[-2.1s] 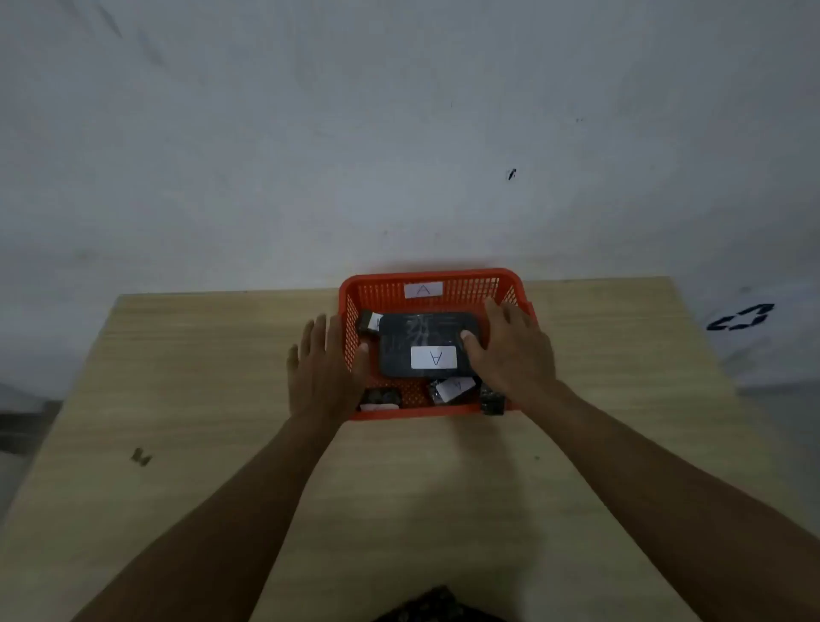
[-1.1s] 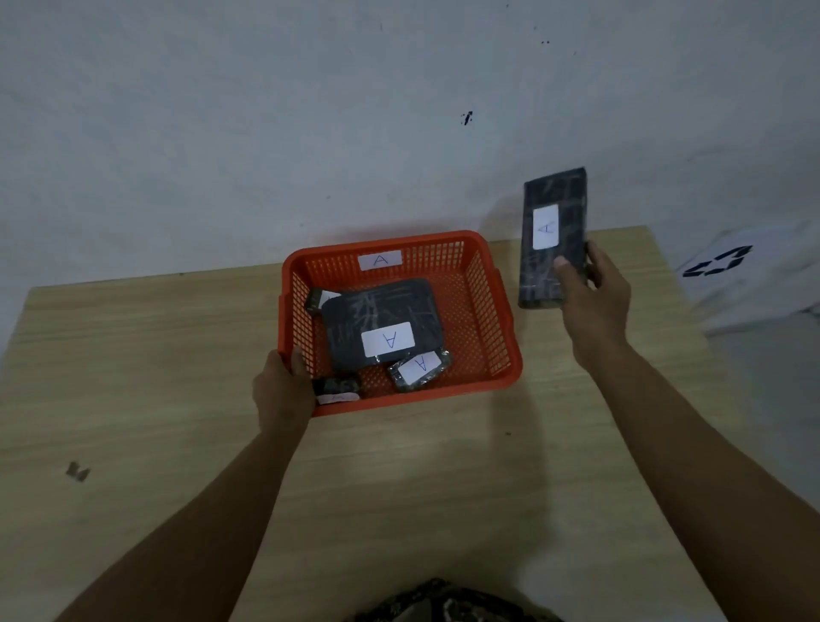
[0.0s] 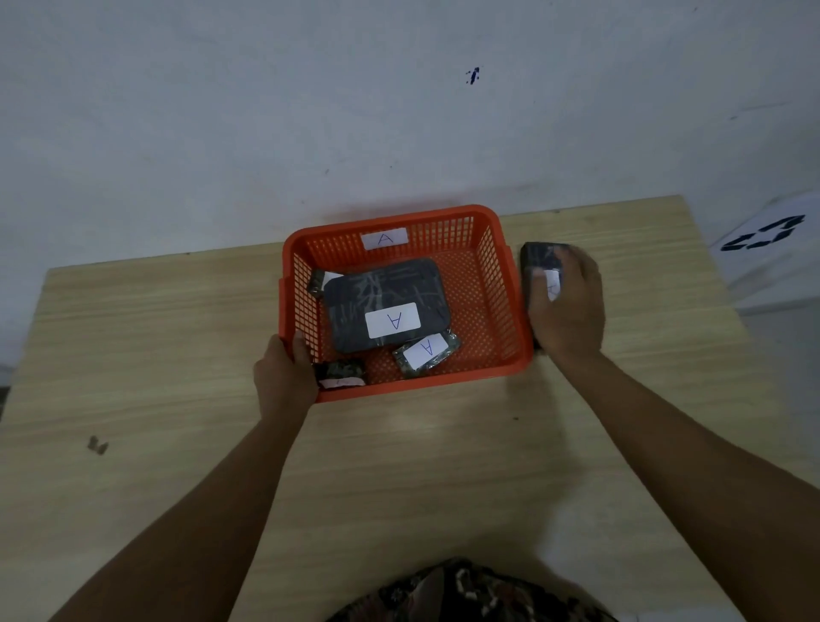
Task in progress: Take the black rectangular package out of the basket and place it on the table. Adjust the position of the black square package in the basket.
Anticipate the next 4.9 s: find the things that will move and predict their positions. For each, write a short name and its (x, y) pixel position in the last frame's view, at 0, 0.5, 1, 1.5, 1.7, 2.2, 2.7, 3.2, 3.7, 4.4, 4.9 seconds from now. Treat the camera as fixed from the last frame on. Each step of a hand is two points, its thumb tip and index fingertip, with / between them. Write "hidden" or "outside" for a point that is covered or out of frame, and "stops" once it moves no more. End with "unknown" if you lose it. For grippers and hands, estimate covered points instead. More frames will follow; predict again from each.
black square package: (387, 304) (384, 320) (463, 310) (477, 317) (463, 321) (460, 311) (465, 319) (463, 309) (473, 309) (469, 328) (468, 328)
small shiny dark package: (427, 351) (427, 351) (427, 351) (427, 351) (427, 351) (427, 351) (427, 351) (427, 351) (447, 382) (424, 396) (419, 397)
left hand: (296, 332)/(293, 344) (296, 343)/(294, 359) (298, 350)/(297, 366) (304, 377)/(301, 390) (303, 378)/(301, 392) (303, 378)/(301, 394) (303, 376)/(301, 392) (316, 374)/(290, 349) (456, 406)/(434, 372) (417, 425)/(429, 375) (416, 426)/(421, 376)
right hand: (539, 269)/(557, 250) (386, 324)/(398, 266) (462, 307)/(504, 266) (486, 318)/(509, 273) (477, 316)/(494, 275) (458, 331)/(499, 275) (465, 331)/(491, 265) (466, 321)/(502, 265) (476, 324)/(507, 261) (450, 349)/(496, 292) (447, 352)/(466, 303)

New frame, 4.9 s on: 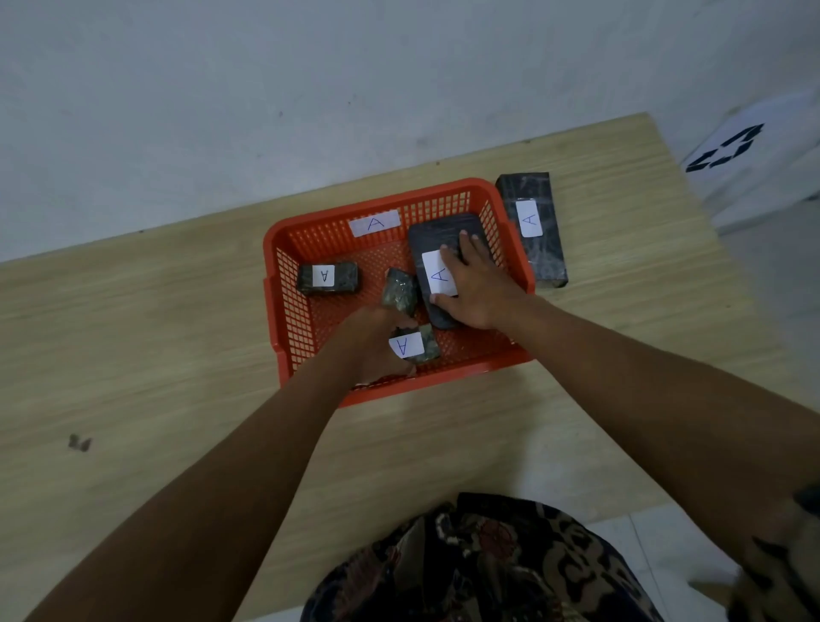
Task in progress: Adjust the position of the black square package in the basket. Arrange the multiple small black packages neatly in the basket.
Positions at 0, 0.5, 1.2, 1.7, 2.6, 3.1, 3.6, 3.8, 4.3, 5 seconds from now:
small black package with short label: (328, 277) (328, 277) (328, 277) (328, 277) (328, 277) (328, 277) (328, 277) (328, 277) (328, 277) (349, 252)
small shiny dark package: (411, 345) (410, 334) (402, 244) (384, 257) (390, 258) stops
small shiny dark package: (400, 291) (400, 291) (378, 300) (359, 314) (380, 309) (384, 311) (371, 324) (367, 324) (354, 322) (331, 319)
left hand: (413, 371)/(410, 323) (418, 361)/(407, 310) (392, 333)/(365, 292) (367, 347)/(351, 304) (356, 283)/(369, 298) (350, 275)/(350, 293) (275, 293)/(276, 290) (273, 292)/(278, 288) (272, 288)/(282, 294) (273, 288)/(286, 297)
right hand: (434, 295)/(447, 244) (423, 320)/(420, 313) (422, 250)/(414, 236) (393, 290)/(392, 262) (393, 309)/(386, 278) (386, 332)/(402, 302) (386, 329)/(406, 315) (396, 331)/(409, 322) (347, 297)/(355, 279) (342, 273)/(357, 238)

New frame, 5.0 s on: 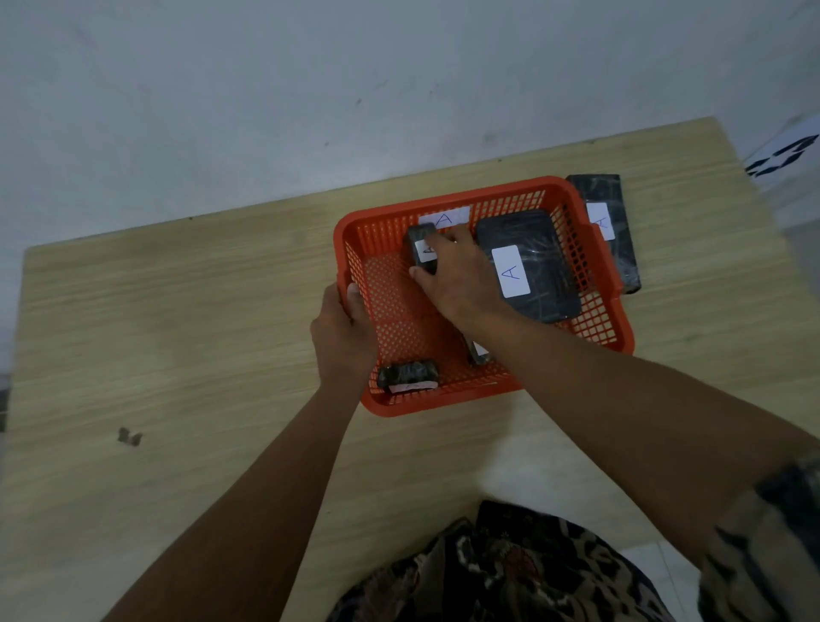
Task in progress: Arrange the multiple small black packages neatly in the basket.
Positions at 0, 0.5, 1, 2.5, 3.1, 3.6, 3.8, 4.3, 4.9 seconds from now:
small shiny dark package: (478, 350) (478, 350) (478, 350) (478, 350) (478, 350) (478, 350) (478, 350) (478, 350) (461, 322)
small black package with wide label: (409, 376) (409, 376) (411, 345) (392, 265) (378, 266) (387, 265) (383, 277) stops
right hand: (413, 270)/(427, 234) (396, 296)/(404, 276) (414, 339)/(398, 310) (389, 264)/(382, 239) (376, 258)/(371, 245) (398, 247)/(394, 245) (417, 270)/(416, 248) (500, 290)/(516, 269) (451, 327)/(467, 306)

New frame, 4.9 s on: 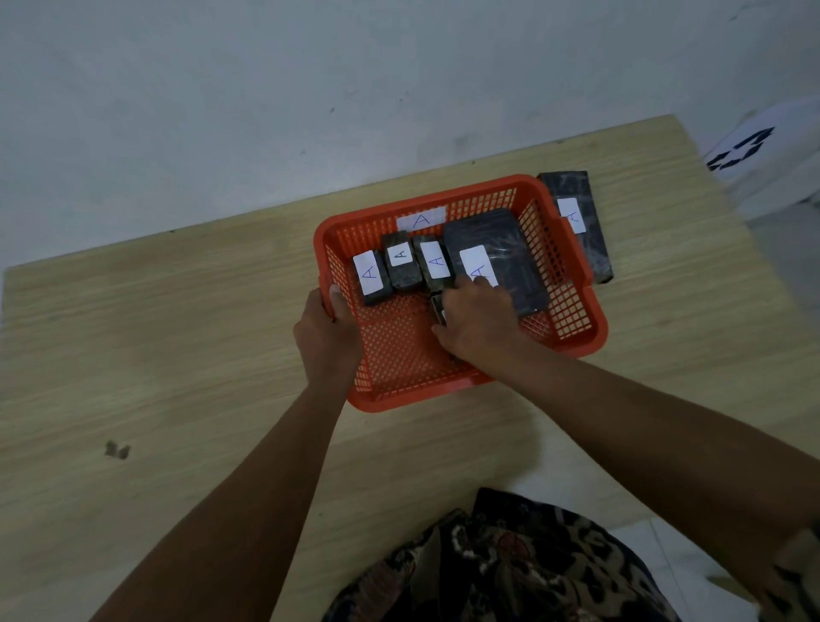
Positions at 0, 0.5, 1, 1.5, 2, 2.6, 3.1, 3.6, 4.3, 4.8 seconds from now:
black square package: (496, 264) (496, 264) (496, 264) (496, 264) (496, 264) (496, 264) (496, 264) (491, 264) (451, 282) (458, 287)
small shiny dark package: (434, 262) (434, 262) (430, 257) (435, 268) (432, 295) (419, 334) stops
small shiny dark package: (443, 317) (429, 334) (382, 340) stops
left hand: (332, 286)/(343, 302) (330, 285)/(344, 303) (326, 284)/(346, 304) (325, 283)/(345, 304) (325, 284)/(344, 306) (325, 285)/(344, 306) (326, 284)/(343, 308) (325, 284)/(344, 308) (329, 284)/(341, 303) (437, 228)/(425, 214)
right hand: (434, 322)/(449, 301) (420, 344)/(433, 291) (424, 282)/(427, 280) (432, 294)/(441, 286) (437, 325)/(439, 286) (399, 274)/(405, 288) (401, 275)/(388, 268) (475, 271)/(502, 240) (445, 297)/(459, 256) (568, 205)/(559, 204)

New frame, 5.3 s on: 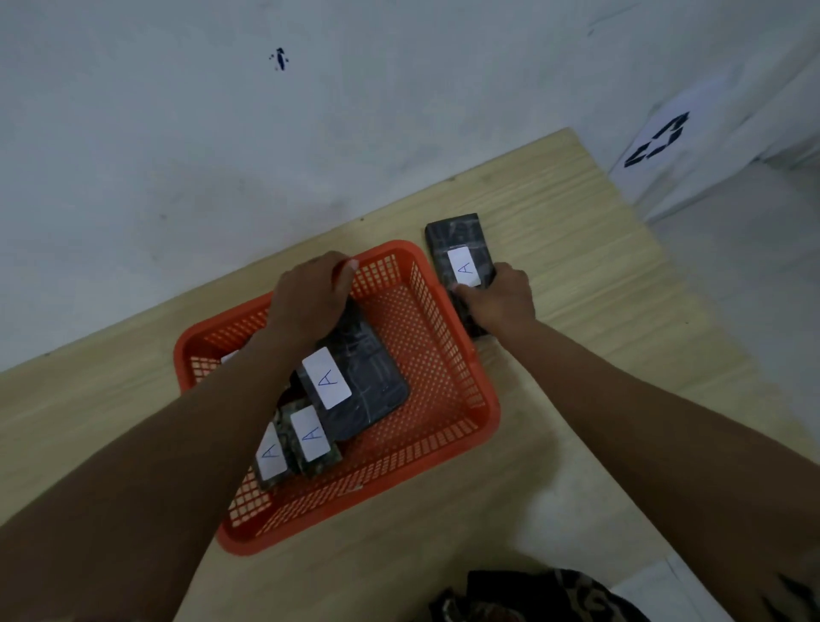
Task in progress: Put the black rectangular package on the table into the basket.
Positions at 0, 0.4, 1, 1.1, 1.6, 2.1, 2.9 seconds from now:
long black rectangular package: (465, 272) (476, 248) (398, 331) (397, 334) (388, 333) (388, 331) (401, 350)
right hand: (444, 285)/(477, 284) (459, 271)/(501, 229) (406, 353)/(418, 296) (403, 353)/(416, 303) (400, 356)/(417, 304) (390, 375)/(409, 313) (415, 413)/(399, 344)

